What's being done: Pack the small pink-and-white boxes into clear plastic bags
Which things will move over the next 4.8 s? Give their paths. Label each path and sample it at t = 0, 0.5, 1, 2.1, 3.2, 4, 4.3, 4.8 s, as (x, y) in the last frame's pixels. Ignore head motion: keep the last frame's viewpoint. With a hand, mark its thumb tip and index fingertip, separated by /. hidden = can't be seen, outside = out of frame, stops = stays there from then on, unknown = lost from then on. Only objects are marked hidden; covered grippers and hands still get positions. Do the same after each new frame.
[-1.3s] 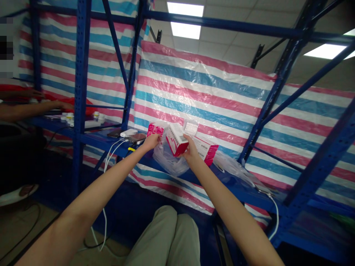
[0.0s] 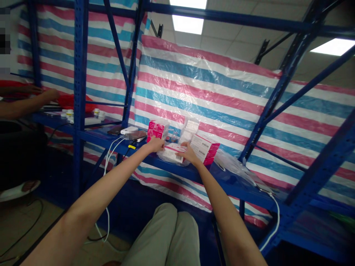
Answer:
clear plastic bag: (171, 154) (173, 156) (173, 155) (173, 152) (173, 153) (172, 145) stops
left hand: (164, 148)/(163, 148) (176, 158)/(180, 149) (177, 158)/(183, 149) (164, 145)/(168, 141) (160, 147)/(159, 144) (156, 125)/(159, 128) (161, 124)/(167, 129) (168, 121)/(172, 125)
right hand: (176, 153)/(181, 145) (186, 149)/(184, 143) (185, 159)/(186, 148) (188, 159)/(189, 151) (193, 159)/(194, 161) (192, 138)/(191, 133) (192, 140)/(190, 145) (184, 133)/(187, 125)

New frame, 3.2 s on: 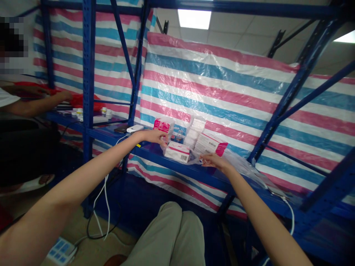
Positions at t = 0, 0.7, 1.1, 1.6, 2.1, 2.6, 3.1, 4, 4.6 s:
clear plastic bag: (179, 151) (178, 144) (179, 144) (178, 142) (178, 147) stops
left hand: (165, 145)/(165, 143) (162, 124)/(164, 126) (167, 123)/(173, 128) (174, 120)/(178, 123) (188, 130)/(198, 125) (179, 135)/(180, 136) (181, 133)/(180, 134) (180, 138)/(181, 143) (177, 138)/(178, 139)
right hand: (200, 159)/(200, 160) (199, 137)/(198, 132) (199, 139)/(197, 144) (190, 131)/(193, 123) (183, 129)/(178, 132) (187, 135)/(181, 143) (192, 136)/(184, 137) (184, 142)/(180, 142) (188, 143)/(184, 143)

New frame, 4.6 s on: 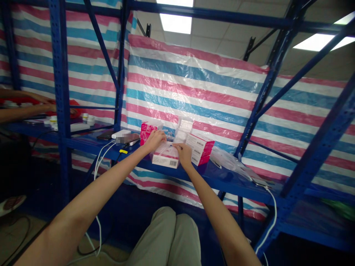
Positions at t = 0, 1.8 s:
small pink-and-white box: (165, 159) (149, 120)
clear plastic bag: (166, 151) (151, 119)
left hand: (165, 140)/(166, 142) (151, 121)/(145, 116)
right hand: (176, 144)/(173, 145) (153, 110)/(155, 112)

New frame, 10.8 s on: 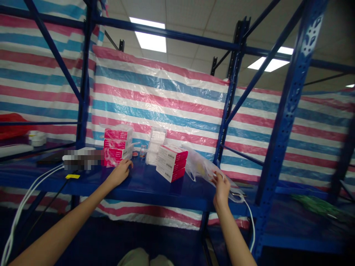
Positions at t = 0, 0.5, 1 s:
clear plastic bag with smiley print: (205, 169) (143, 171) (124, 178)
left hand: (127, 169)/(133, 168) (162, 202)/(156, 180) (115, 183)/(119, 187)
right hand: (216, 171)/(213, 167) (167, 217)/(159, 191) (152, 182)/(147, 170)

